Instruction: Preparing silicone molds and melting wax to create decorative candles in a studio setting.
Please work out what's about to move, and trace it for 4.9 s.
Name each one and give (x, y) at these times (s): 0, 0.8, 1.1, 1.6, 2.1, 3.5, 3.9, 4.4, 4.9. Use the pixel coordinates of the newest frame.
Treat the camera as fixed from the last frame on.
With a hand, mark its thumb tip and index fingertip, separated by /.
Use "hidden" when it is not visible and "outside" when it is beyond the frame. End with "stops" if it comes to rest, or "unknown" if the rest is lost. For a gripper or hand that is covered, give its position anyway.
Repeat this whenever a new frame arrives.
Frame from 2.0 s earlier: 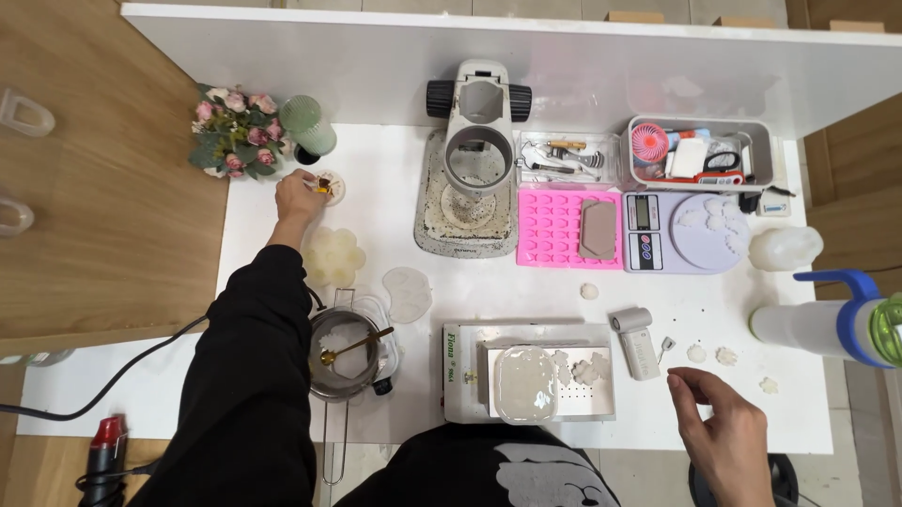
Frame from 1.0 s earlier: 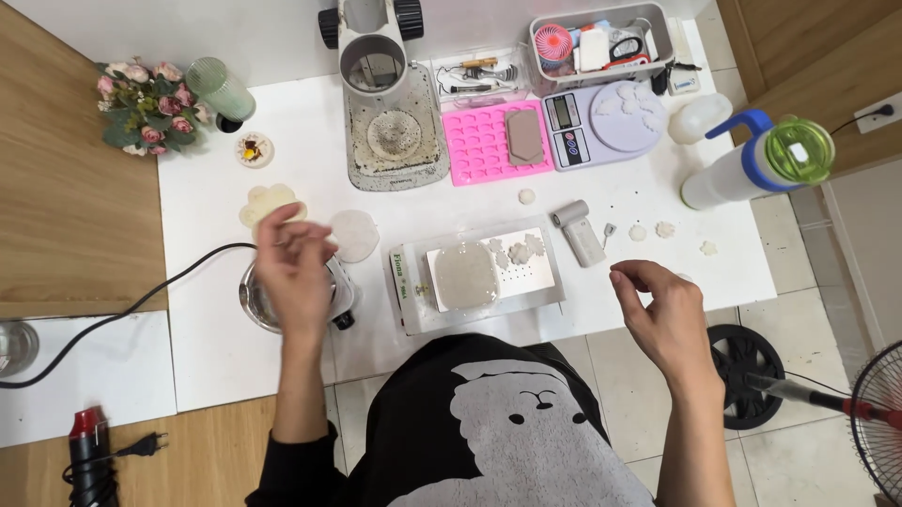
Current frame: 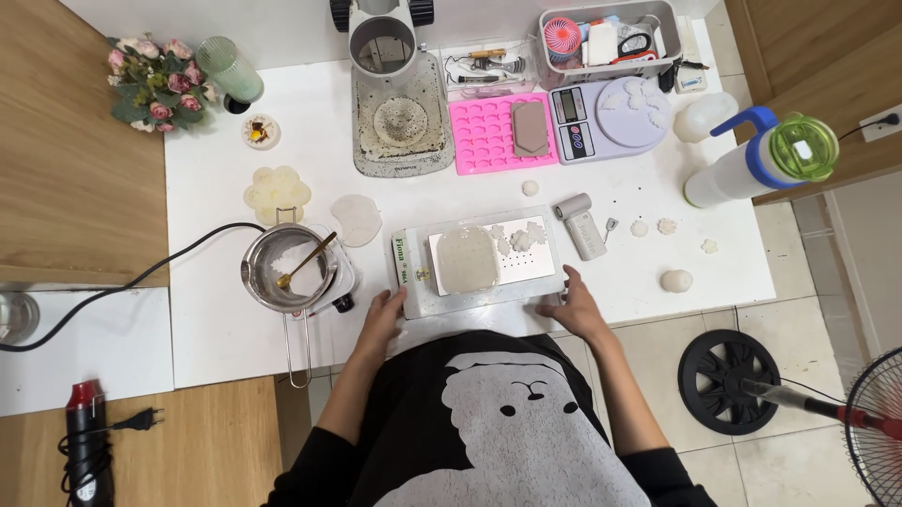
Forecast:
white cooling plate machine: (475, 262) (475, 262) (475, 262) (475, 262) (475, 262) (482, 259) (480, 235) (479, 217) (477, 216)
small round white wax piece: (530, 187) (530, 187) (533, 188) (623, 188) hidden (646, 259) stops
left hand: (405, 288)/(389, 289) (397, 289)/(402, 291) (379, 310)/(385, 313) (445, 350)/(446, 347) (519, 352)/(517, 348) (409, 303)/(416, 300) (410, 281)/(417, 282) (407, 258)/(414, 261) (406, 265)/(407, 271)
right hand: (531, 308)/(564, 264) (581, 209)/(576, 194) (535, 201)/(533, 177) (614, 201)/(622, 179) (652, 270)/(652, 253) (555, 239)/(549, 244) (553, 210)/(546, 217) (550, 194)/(545, 202) (561, 207)/(557, 206)

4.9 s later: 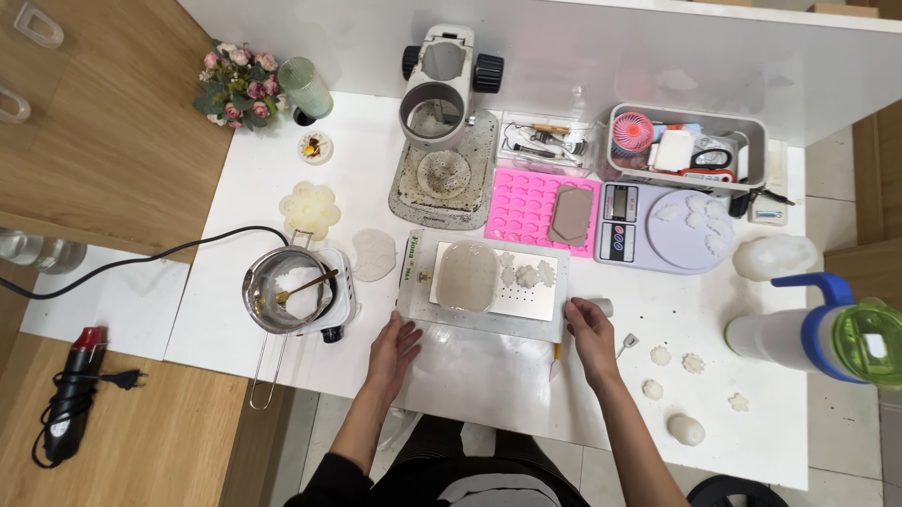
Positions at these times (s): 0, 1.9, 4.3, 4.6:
left hand: (397, 314)/(402, 316) (470, 412)/(486, 392) (374, 462)/(386, 445) outside/(390, 498)

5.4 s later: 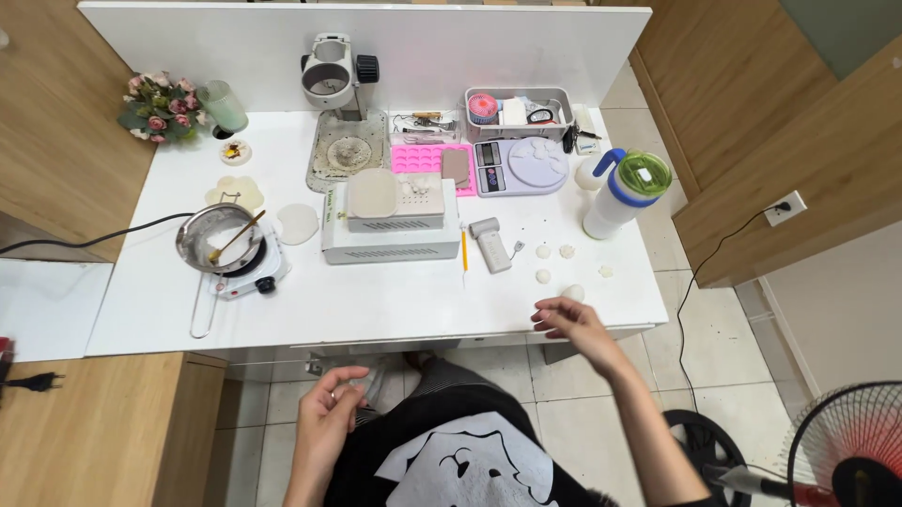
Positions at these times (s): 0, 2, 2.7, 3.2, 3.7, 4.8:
translucent white oval silicone mold: (591, 172) (599, 141) (307, 222) (288, 253) (382, 260) outside
left hand: (360, 386)/(367, 372) (355, 379)/(358, 374) (260, 220)/(327, 186) (228, 231)/(301, 178) (394, 278)/(342, 218) outside
right hand: (544, 311)/(535, 307) (606, 123)/(617, 127) (330, 279)/(319, 255) (330, 263)/(338, 226) (406, 244)/(372, 243) unknown

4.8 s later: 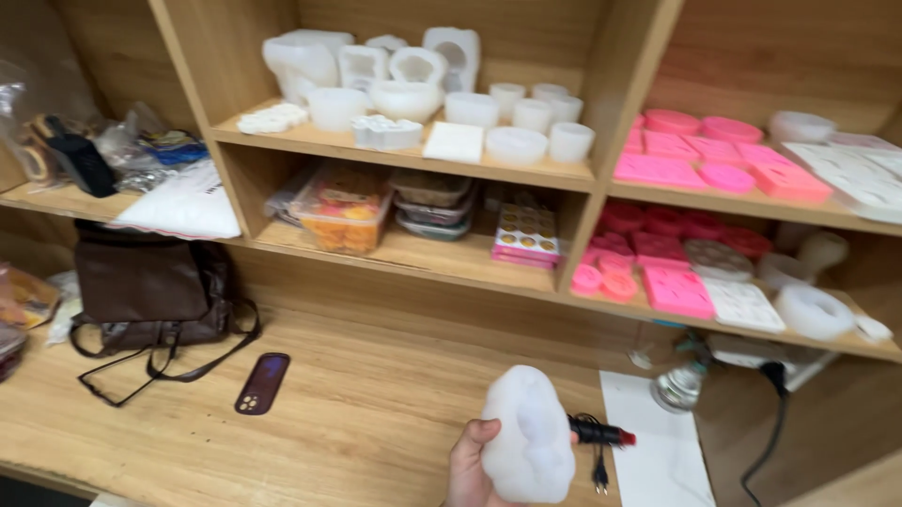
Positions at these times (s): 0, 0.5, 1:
translucent white oval silicone mold: (527, 434) (491, 377) hidden
left hand: (502, 456)/(544, 421) (474, 396)/(450, 315) (359, 91)/(350, 58)

